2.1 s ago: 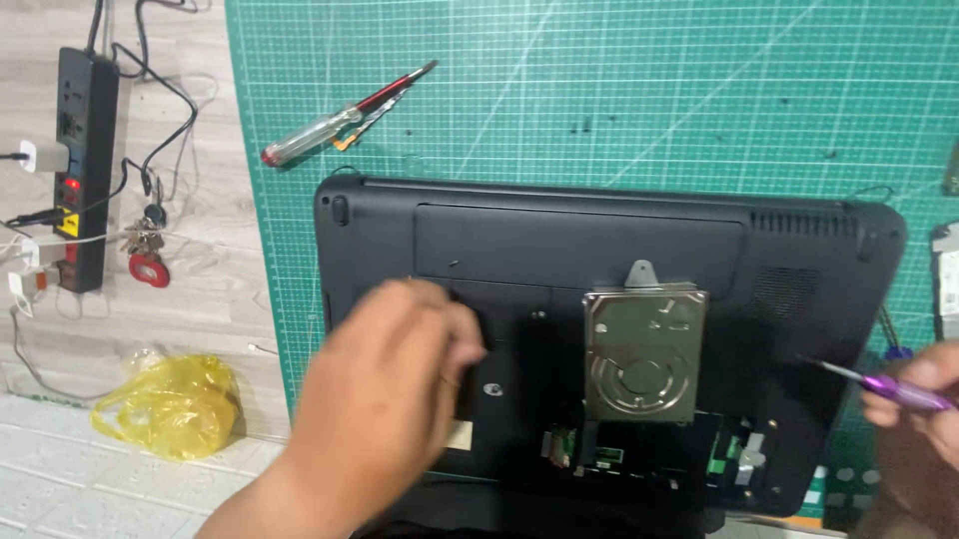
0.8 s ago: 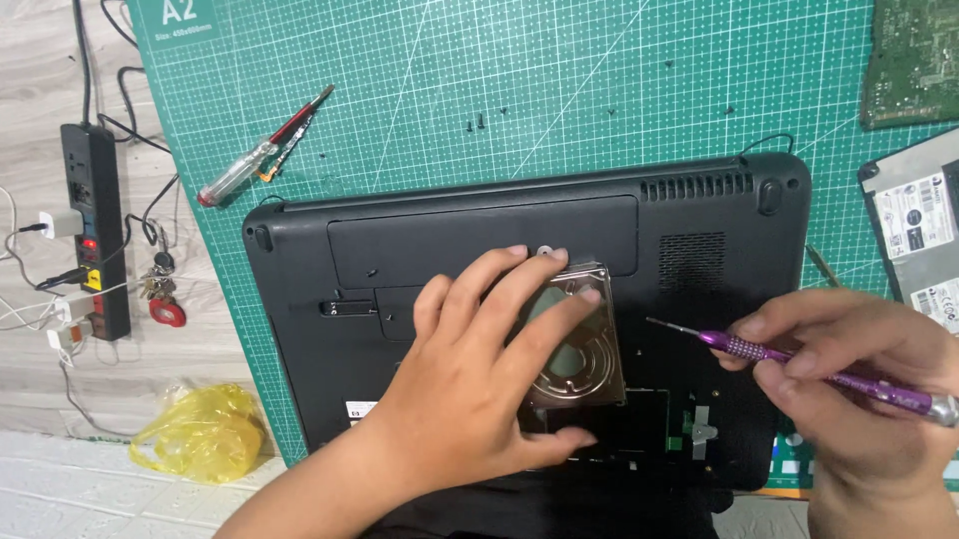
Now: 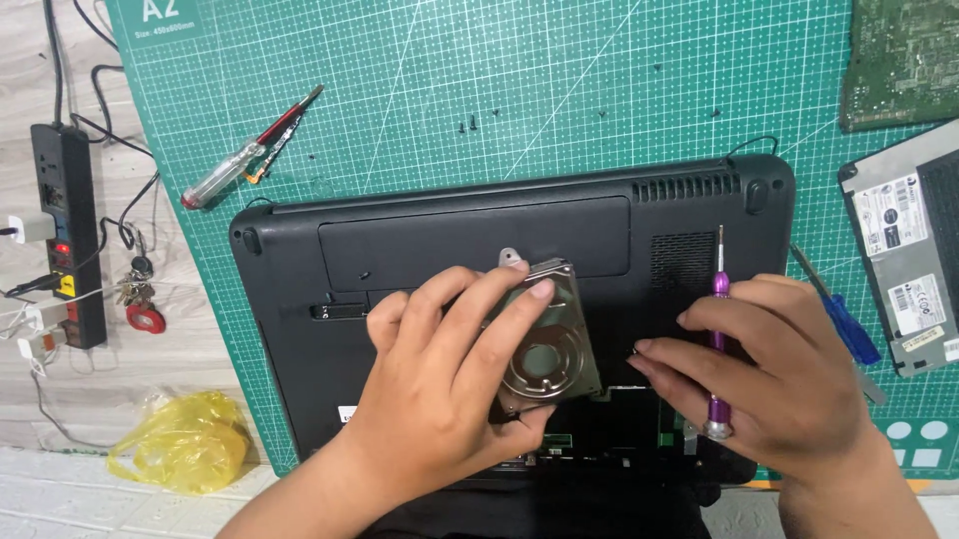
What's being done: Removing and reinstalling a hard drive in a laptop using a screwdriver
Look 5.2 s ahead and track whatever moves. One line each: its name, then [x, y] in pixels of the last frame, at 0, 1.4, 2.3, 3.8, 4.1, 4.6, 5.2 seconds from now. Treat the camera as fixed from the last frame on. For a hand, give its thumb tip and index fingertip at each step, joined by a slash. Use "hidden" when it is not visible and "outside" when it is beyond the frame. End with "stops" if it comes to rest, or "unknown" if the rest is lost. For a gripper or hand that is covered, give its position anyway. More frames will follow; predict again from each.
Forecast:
silver hard drive in metal caddy: [536, 337] [507, 361] [514, 360] [510, 363] [519, 366] [523, 376] [555, 372]
purple precision screwdriver: [719, 332] [573, 337] [603, 335] [640, 352] [779, 316] [768, 244] [741, 276]
left hand: [548, 390]/[539, 285] [506, 401]/[461, 300] [497, 391]/[479, 320] [498, 386]/[481, 320] [510, 397]/[478, 331] [528, 418]/[473, 348] [506, 419]/[500, 341]
right hand: [647, 365]/[652, 348] [543, 361]/[532, 346] [562, 352]/[554, 340] [611, 372]/[612, 361] [730, 318]/[802, 307] [751, 255]/[772, 225] [736, 279]/[756, 239]

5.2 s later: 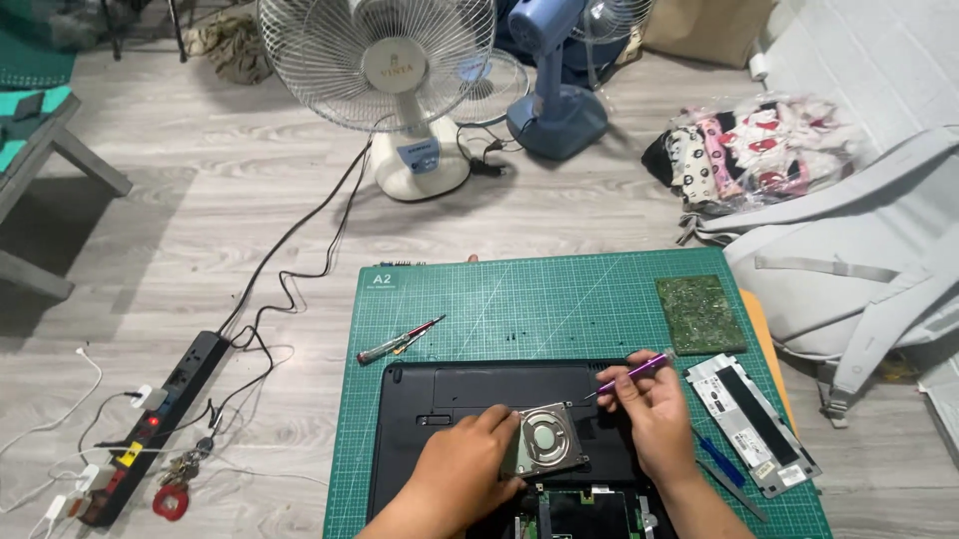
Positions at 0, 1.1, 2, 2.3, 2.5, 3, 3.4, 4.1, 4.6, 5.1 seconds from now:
silver hard drive in metal caddy: [542, 439] [544, 436] [524, 410] stops
purple precision screwdriver: [626, 377] [635, 375] [572, 368] [571, 368] [570, 370] [572, 369] [571, 375] [548, 388] [566, 367] [568, 371]
left hand: [510, 483]/[512, 413] [527, 480]/[530, 389] [514, 450]/[510, 394] [516, 447]/[511, 394] stops
right hand: [624, 375]/[628, 361] [639, 375]/[641, 354] [551, 385]/[568, 364] [549, 382]/[567, 363] [549, 382]/[567, 365] [550, 381]/[568, 363] [546, 387]/[563, 368] [522, 404]/[532, 382] [535, 385]/[543, 371] [534, 387]/[545, 374]

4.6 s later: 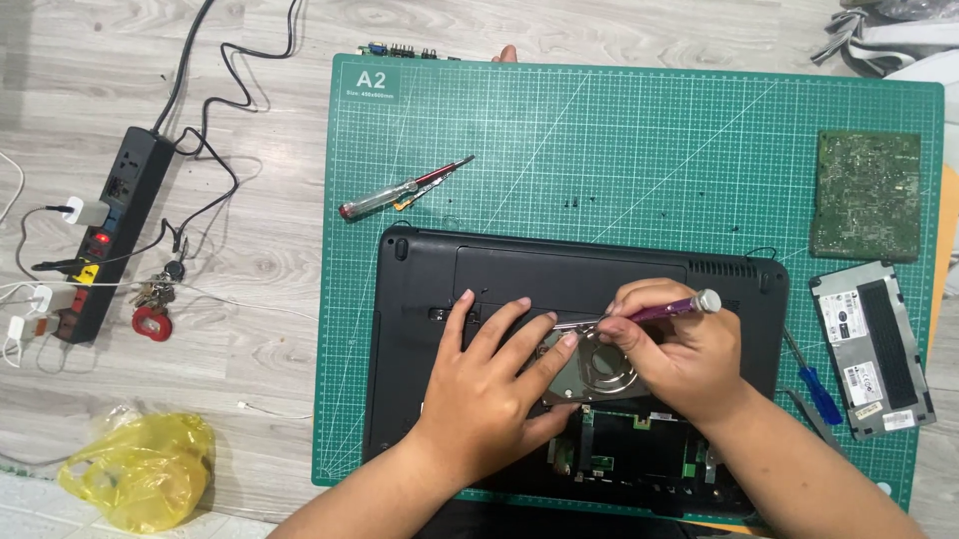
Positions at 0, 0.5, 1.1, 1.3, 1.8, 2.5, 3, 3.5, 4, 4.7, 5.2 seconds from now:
silver hard drive in metal caddy: [589, 364] [588, 363] [587, 362] [587, 363] [586, 362] [585, 362] [583, 364] [583, 373] [550, 409] [580, 268] [611, 278]
purple precision screwdriver: [656, 311] [659, 318] [660, 323] [656, 330] [657, 334] [648, 335] [646, 335] [635, 332] [793, 358] [764, 343] [745, 355]
left hand: [573, 404]/[571, 338] [572, 403]/[570, 338] [568, 403]/[570, 338] [570, 404]/[570, 338] [568, 403]/[571, 339] [568, 400]/[570, 338] [569, 400]/[570, 337] [577, 413]/[570, 342] [539, 460]/[512, 332] [603, 292]/[617, 169] [621, 320]/[654, 211]
right hand: [603, 328]/[621, 312] [602, 331]/[623, 316] [600, 333]/[623, 321] [597, 339]/[617, 322] [598, 343]/[613, 325] [590, 341]/[606, 324] [589, 340]/[605, 326] [592, 342]/[603, 329] [773, 377]/[845, 312] [747, 350]/[806, 372] [728, 378]/[777, 407]

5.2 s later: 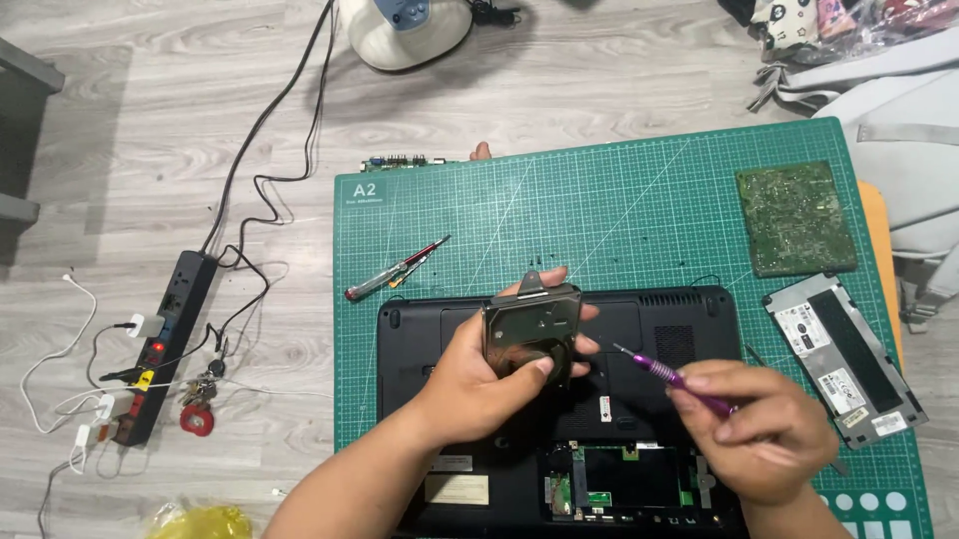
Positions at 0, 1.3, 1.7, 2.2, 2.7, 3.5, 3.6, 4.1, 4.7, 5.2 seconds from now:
silver hard drive in metal caddy: [532, 332] [538, 338] [546, 349] [553, 367] [527, 351] [526, 356] [525, 357] [530, 366] [520, 358] [513, 365]
purple precision screwdriver: [686, 386] [638, 396] [629, 398] [641, 388] [659, 396] [684, 382] [685, 381] [694, 393] [691, 382] [698, 387]
left hand: [546, 366]/[557, 273] [546, 374]/[564, 290] [550, 376]/[571, 305] [563, 388]/[575, 321] [552, 380]/[550, 290] [528, 372]/[560, 281] [527, 374]/[559, 279] [537, 386]/[562, 283] [534, 364]/[548, 323] [536, 372]/[540, 339]
right hand: [678, 410]/[721, 432] [634, 416]/[656, 435] [632, 400]/[633, 392] [629, 383]/[635, 364] [642, 394]/[654, 382] [665, 386]/[671, 364] [668, 386]/[672, 363] [668, 397]/[681, 376] [674, 390]/[687, 365] [675, 393]/[689, 368]

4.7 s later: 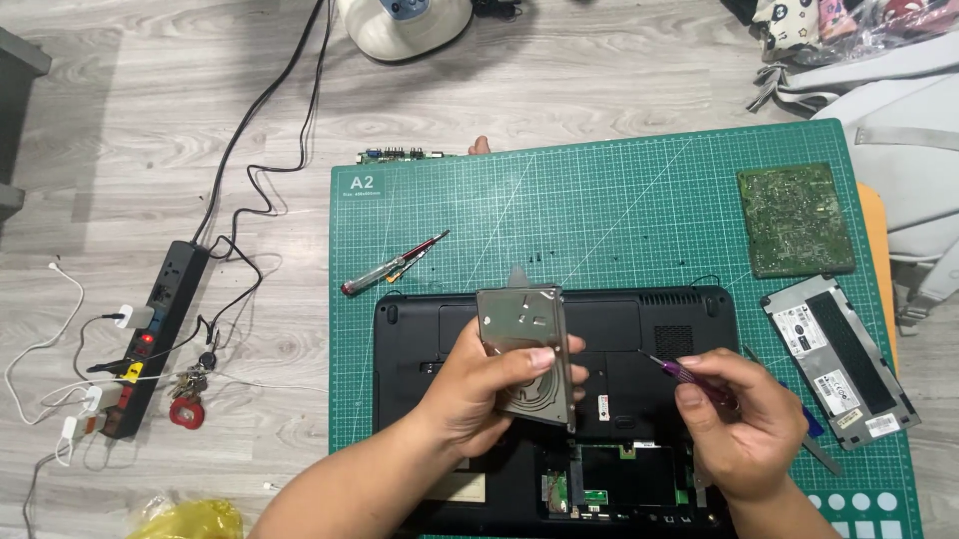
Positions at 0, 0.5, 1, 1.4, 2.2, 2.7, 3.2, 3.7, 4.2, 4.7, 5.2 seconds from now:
silver hard drive in metal caddy: [526, 356] [518, 363] [517, 343] [540, 333] [608, 408] [622, 433] [620, 398] [610, 366] [611, 359] [609, 359] [607, 352]
purple precision screwdriver: [697, 382] [704, 387] [699, 387] [683, 375] [734, 366] [720, 376] [760, 381] [649, 409] stops
left hand: [540, 362]/[553, 321] [542, 370]/[545, 337] [533, 344]/[545, 311] [526, 347]/[553, 320] [569, 376]/[600, 340] [585, 431]/[631, 409] [587, 403]/[621, 394] [579, 393]/[603, 328] [581, 395]/[600, 325] [581, 395]/[599, 325] [578, 395]/[591, 325]
right hand: [679, 390]/[692, 365] [680, 393]/[695, 368] [676, 394]/[690, 369] [667, 386]/[666, 353] [673, 403]/[711, 401] [658, 407]/[700, 411] [742, 383]/[720, 393] [636, 410]/[633, 397] [635, 404]/[631, 397] [633, 406]/[628, 399] [635, 413]/[629, 400]

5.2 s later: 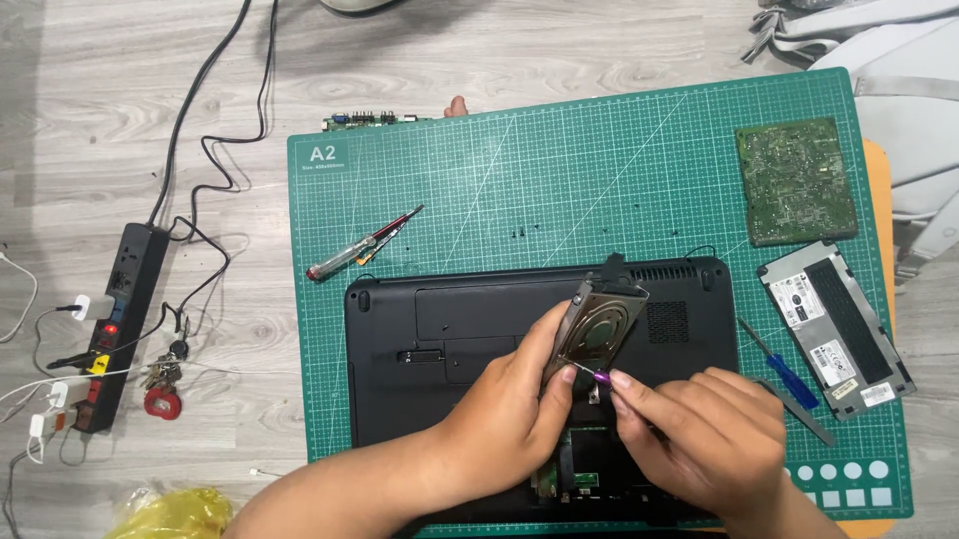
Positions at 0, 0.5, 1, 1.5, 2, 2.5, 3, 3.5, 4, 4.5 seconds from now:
silver hard drive in metal caddy: [596, 332] [582, 321] [581, 319] [593, 332] [612, 355] [633, 388] [619, 412] [589, 392] [561, 345] [577, 349]
purple precision screwdriver: [632, 392] [612, 418] [616, 420] [619, 433] [611, 454] [635, 482] [630, 475] [624, 464] [608, 425] [620, 425]
left hand: [565, 379]/[578, 303] [554, 372]/[556, 299] [549, 369]/[556, 304] [552, 377]/[570, 316] [587, 409]/[603, 350] [602, 452]/[631, 390] [602, 458]/[639, 424] [579, 420]/[614, 388] [556, 378]/[589, 343] [553, 386]/[574, 344]
right hand: [625, 393]/[619, 381] [609, 427]/[614, 405] [582, 424]/[603, 391] [582, 432]/[589, 393] [595, 438]/[574, 411] [614, 432]/[584, 452] [611, 419]/[600, 464] [638, 372]/[581, 416] [605, 452]/[610, 425] [609, 446]/[608, 402]

